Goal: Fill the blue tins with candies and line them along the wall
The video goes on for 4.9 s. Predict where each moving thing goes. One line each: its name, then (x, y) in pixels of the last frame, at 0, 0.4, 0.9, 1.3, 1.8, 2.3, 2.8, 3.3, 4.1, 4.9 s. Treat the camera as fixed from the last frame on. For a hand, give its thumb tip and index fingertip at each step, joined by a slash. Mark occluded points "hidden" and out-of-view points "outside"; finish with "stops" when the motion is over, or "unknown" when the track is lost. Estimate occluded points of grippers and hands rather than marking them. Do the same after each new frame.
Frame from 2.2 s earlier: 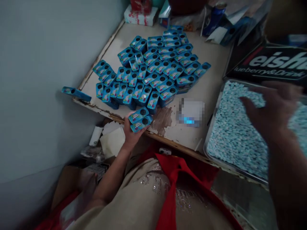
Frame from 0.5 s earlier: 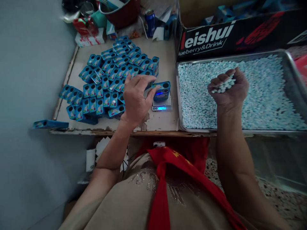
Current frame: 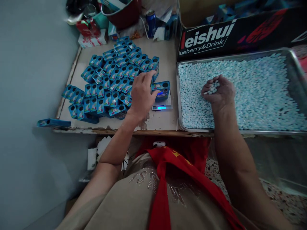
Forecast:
blue candy tin: (161, 89) (167, 83) (192, 81) (181, 80) (159, 88) stops
handful of pale blue candies: (219, 82) (213, 81) (213, 65) hidden hidden hidden hidden hidden hidden hidden
left hand: (160, 89)/(154, 75) (168, 89)/(168, 79) (191, 88)/(192, 80) (179, 86)/(181, 77) (159, 94)/(158, 78) (138, 96)/(136, 86) (132, 102)/(132, 93) (137, 104)/(138, 96) (144, 103)/(146, 94) (144, 100)/(147, 91)

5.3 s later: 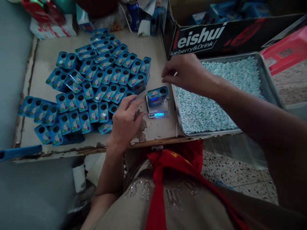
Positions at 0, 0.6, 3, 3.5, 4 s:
blue candy tin: (157, 96) (157, 96) (12, 156) (12, 145) (12, 145)
blue candy tin: (44, 135) (44, 135) (44, 135) (44, 144) (152, 106)
left hand: (141, 111)/(144, 102) (141, 110)/(146, 102) (15, 146)/outside (49, 145)/(40, 139) (162, 109)/(148, 93)
right hand: (164, 80)/(162, 80) (198, 104)/(195, 101) unknown

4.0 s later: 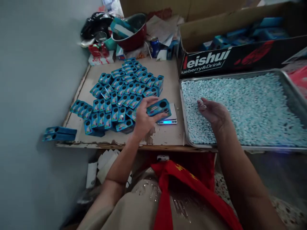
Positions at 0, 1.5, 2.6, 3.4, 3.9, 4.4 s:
blue candy tin: (159, 109) (172, 106) (188, 96) (206, 103) (187, 96) (191, 99)
handful of pale blue candies: hidden hidden hidden (236, 91) (229, 99) (217, 85)
left hand: (168, 114)/(157, 100) (161, 138)/(161, 131) (189, 103)/(188, 91) (204, 110)/(210, 98) (192, 103)/(185, 92) (190, 106)/(192, 94)
right hand: (199, 102)/(205, 98) (175, 107)/(180, 107) (203, 104)/(204, 109) (242, 59)/(222, 69) (234, 87)/(235, 90) (226, 63)/(214, 80)

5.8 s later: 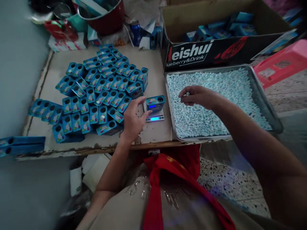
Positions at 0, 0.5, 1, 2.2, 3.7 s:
blue candy tin: (155, 103) (155, 104) (155, 104) (155, 104) (1, 105)
left hand: (150, 110)/(145, 99) (139, 125)/(137, 116) (138, 124)/(136, 116) (144, 121)/(143, 112) (15, 108)/outside
right hand: (176, 102)/(180, 98) (165, 97)/(167, 93) (167, 97)/(164, 96) (162, 95)/(160, 96) (163, 110)/(161, 111)

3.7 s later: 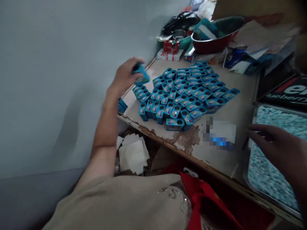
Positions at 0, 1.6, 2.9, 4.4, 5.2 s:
blue candy tin: (141, 73) hidden (135, 93) stops
blue candy tin: (175, 124) (231, 118) (233, 119) (236, 118) (246, 119)
left hand: (141, 78)/(143, 64) (149, 96)/(148, 91) (233, 125)/(235, 111) (237, 125)/(238, 108) (259, 111)/(249, 106)
right hand: (246, 132)/(239, 131) (239, 122)/(238, 124) outside outside unknown

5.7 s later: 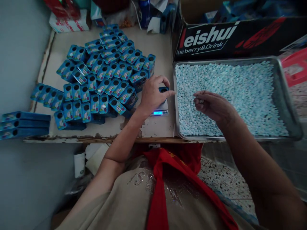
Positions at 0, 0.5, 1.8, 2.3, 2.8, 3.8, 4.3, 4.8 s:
blue candy tin: (162, 93) (178, 91) (158, 96) (158, 96) (159, 95) (9, 109) (30, 115) hidden
blue candy tin: (118, 107) (118, 107) (118, 107) (118, 107) (118, 107) (118, 107) (119, 114) (154, 98)
left hand: (174, 93)/(168, 85) (171, 93)/(178, 87) (156, 100)/(147, 86) (141, 101)/(136, 95) (161, 100)/(148, 84) (14, 100)/(7, 101) (36, 115)/(35, 109) unknown
right hand: (192, 95)/(196, 95) (201, 79)/(197, 85) (197, 95)/(199, 94) (197, 98)/(197, 93) (192, 92)/(192, 89) (135, 106)/(132, 107) (126, 109)/(125, 114) (161, 99)/(165, 100)

